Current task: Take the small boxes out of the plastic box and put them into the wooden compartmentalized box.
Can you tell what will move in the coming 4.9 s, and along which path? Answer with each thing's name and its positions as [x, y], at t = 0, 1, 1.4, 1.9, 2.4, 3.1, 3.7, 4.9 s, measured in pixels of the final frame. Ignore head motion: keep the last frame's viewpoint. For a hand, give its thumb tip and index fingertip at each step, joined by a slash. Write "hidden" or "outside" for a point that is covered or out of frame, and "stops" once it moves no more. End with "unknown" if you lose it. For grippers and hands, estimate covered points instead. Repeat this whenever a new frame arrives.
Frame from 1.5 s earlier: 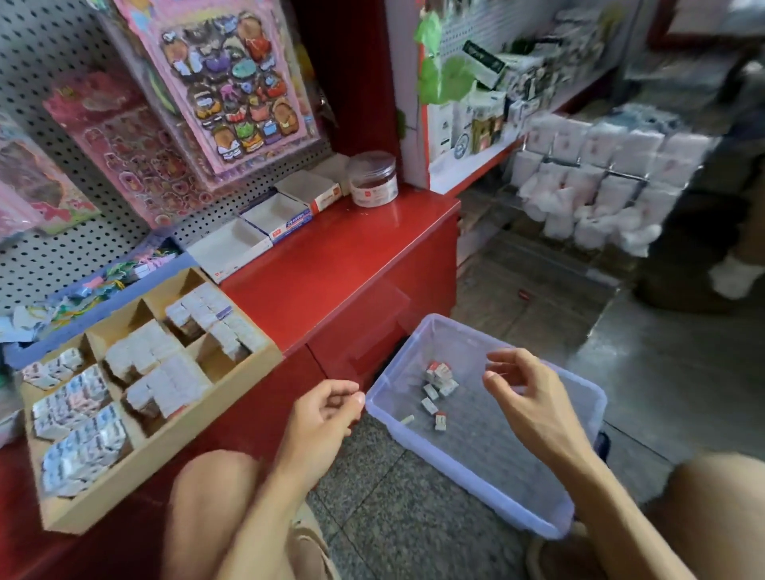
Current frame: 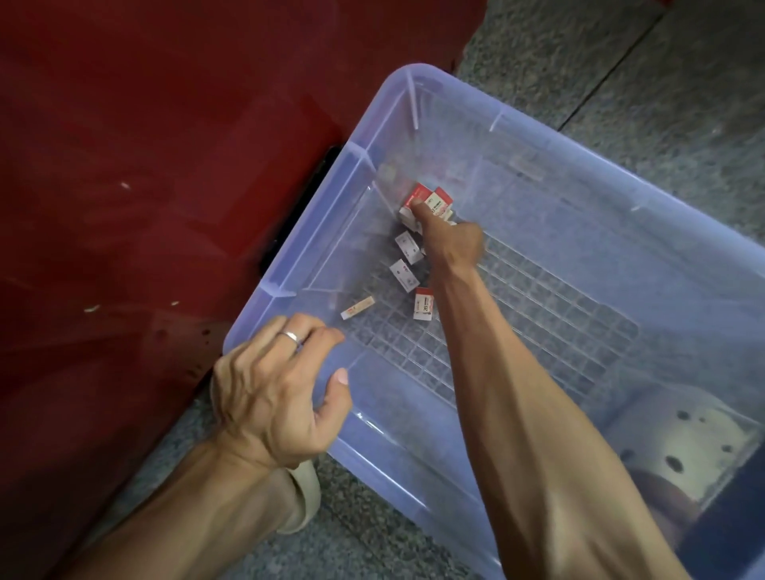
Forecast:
bunch of small red and white boxes: [428, 206] [429, 206] [458, 264] [516, 463] hidden hidden hidden hidden
left hand: [339, 360]/[335, 337] [342, 360]/[336, 341] [340, 363]/[337, 336] [278, 403]/[280, 396] unknown
right hand: [410, 197]/[417, 222] [405, 212]/[408, 216] [434, 267]/[431, 264] [467, 539]/[447, 444] unknown

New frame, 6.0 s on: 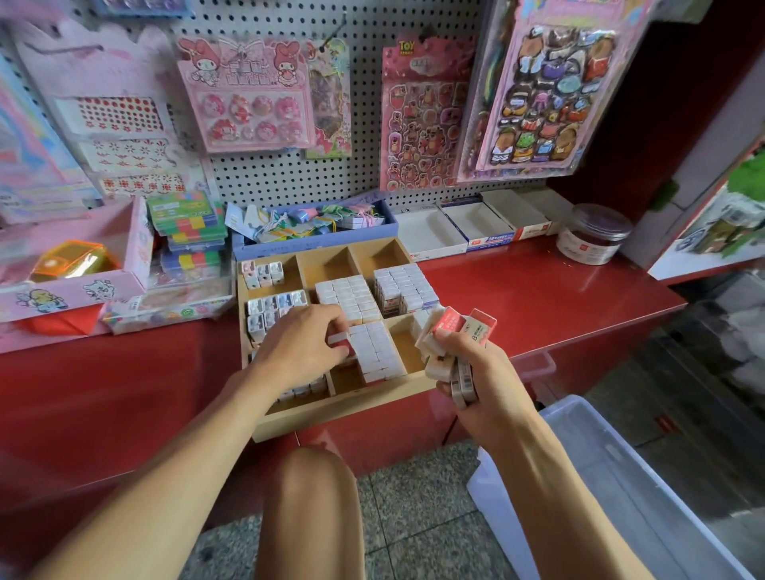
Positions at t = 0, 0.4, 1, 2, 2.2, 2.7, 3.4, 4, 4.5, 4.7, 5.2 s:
bunch of small red and white boxes: [454, 341] [451, 347] [441, 350] [425, 329] [423, 328] [415, 329] [445, 364] [445, 362] [434, 344] [433, 336] [442, 335]
small red and white box: [338, 338] [348, 349] [346, 356] [346, 356] [346, 356] [346, 356] hidden hidden hidden hidden hidden
small red and white box: hidden hidden hidden [411, 314] [408, 314] [399, 319] [345, 350] [349, 365] stops
small beige printed box: hidden hidden hidden [413, 349] [409, 350] [403, 352] [424, 376] [424, 375] [411, 356] [400, 350] [324, 309]
left hand: [349, 349]/[348, 336] [358, 354]/[355, 339] [365, 319]/[363, 316] [328, 315]/[335, 306] [333, 317]/[336, 306] [376, 296]/[382, 295] [346, 356]/[347, 346] [353, 375]/[354, 353] [404, 359]/[392, 355] [393, 363]/[388, 345] [316, 304]/[328, 297]
right hand: [434, 335]/[429, 330] [423, 347]/[425, 339] [416, 349]/[411, 339] [399, 321]/[396, 318] [399, 324]/[395, 320] [392, 329]/[397, 327] [417, 352]/[414, 342] [423, 348]/[416, 341] [402, 327]/[394, 326] [402, 325]/[395, 329] [413, 326]/[412, 326]

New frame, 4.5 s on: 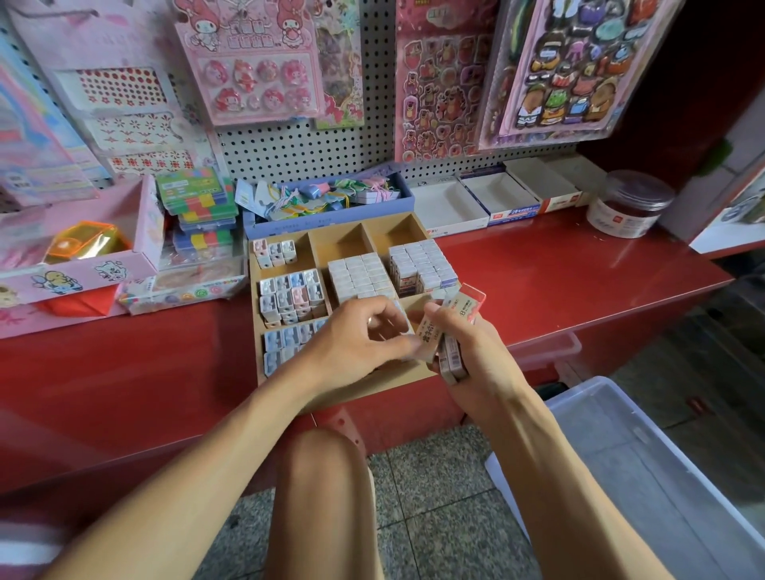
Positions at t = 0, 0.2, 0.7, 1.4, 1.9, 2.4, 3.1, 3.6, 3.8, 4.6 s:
bunch of small red and white boxes: [452, 325] [451, 317] [460, 316] [462, 324] [489, 336] [526, 350] [531, 373] [532, 379] [524, 373] [478, 375]
small beige printed box: [428, 338] [416, 331] [336, 289] [351, 301] hidden hidden hidden hidden hidden hidden
small white box with red end: hidden hidden [470, 299] [470, 312] [490, 323] [530, 333] [529, 346] [520, 365] [507, 354] [361, 346]
small white box: hidden hidden hidden [444, 317] [462, 327] [452, 321] [457, 334] hidden hidden hidden
small white box: hidden hidden hidden hidden hidden hidden hidden hidden [538, 362] [471, 342]
left hand: [420, 341]/[408, 337] [409, 345]/[403, 326] [328, 283]/[340, 276] [351, 297]/[354, 298] [463, 321]/[462, 322] [456, 315]/[453, 311] [464, 325]/[460, 321] [458, 320]/[462, 321] [476, 325]/[478, 323] [356, 345]/[368, 330]
right hand: [418, 308]/[410, 306] [418, 306]/[411, 310] [429, 307]/[429, 306] [435, 330]/[436, 320] [450, 340]/[451, 325] [491, 332]/[503, 322] [516, 347]/[497, 337] [513, 358]/[512, 352] [505, 348]/[496, 339] [471, 344]/[454, 345]

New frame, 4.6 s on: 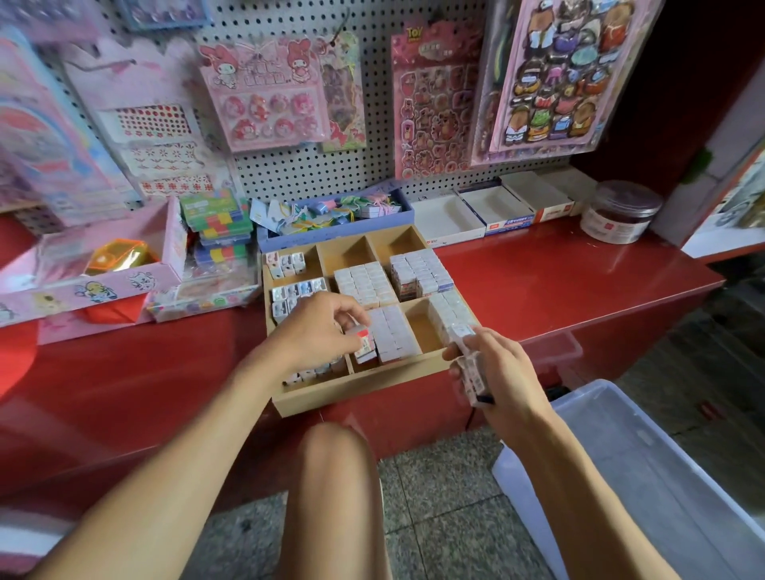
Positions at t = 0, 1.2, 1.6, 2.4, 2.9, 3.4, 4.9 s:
bunch of small red and white boxes: [470, 367] [495, 386] [528, 397] [523, 373] [516, 373] [487, 331] hidden
small white box: [463, 337] [468, 353] [457, 327] [455, 329] hidden hidden hidden
small blue and white box: hidden hidden hidden [519, 389] [521, 392] [493, 350] [478, 294]
left hand: [359, 342]/[369, 329] [459, 348]/[462, 337] [453, 320]/[455, 312] [453, 330]/[456, 322] [460, 329]/[461, 328] [469, 317]/[475, 314] [466, 291]/[464, 283]
right hand: [463, 340]/[447, 341] [470, 347]/[459, 352] [534, 392]/[514, 353] [523, 358]/[510, 354] [507, 359]/[503, 353] [486, 323]/[481, 322] [485, 300]/[488, 304]

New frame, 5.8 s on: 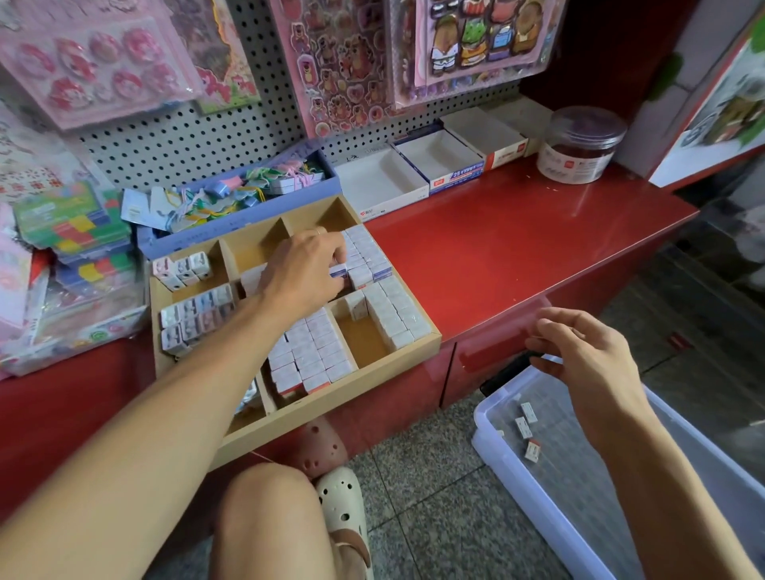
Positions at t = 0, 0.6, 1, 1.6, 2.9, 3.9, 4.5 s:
few small white and red boxes: [527, 431] [527, 431] [527, 431] [527, 431] [525, 419] [504, 438] [545, 458]
small thin beige box: hidden hidden hidden [496, 432] [496, 432] [492, 434] [540, 456]
left hand: [341, 275]/[342, 262] [350, 278]/[344, 256] [373, 265]/[369, 261] [559, 432]/[565, 435] [536, 437]/[523, 431] stops
right hand: [541, 323]/[531, 316] [547, 331]/[539, 321] [604, 351]/[598, 338] outside [513, 437]/[520, 412] [497, 437]/[497, 433] [534, 466]/[548, 459]

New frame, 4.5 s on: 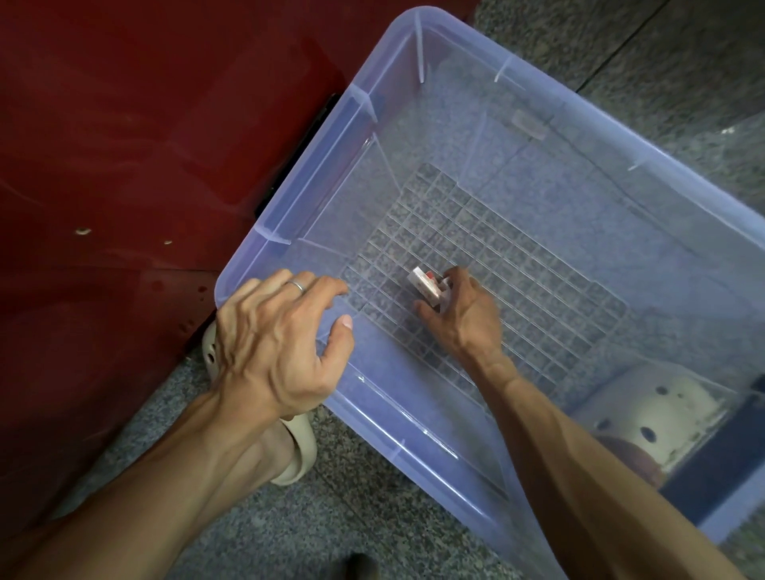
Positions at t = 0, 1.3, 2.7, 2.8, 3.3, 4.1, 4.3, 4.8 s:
small thin beige box: [424, 285] [402, 269] hidden hidden hidden hidden hidden hidden
right hand: [420, 299]/[444, 277] [409, 288]/[420, 276] unknown

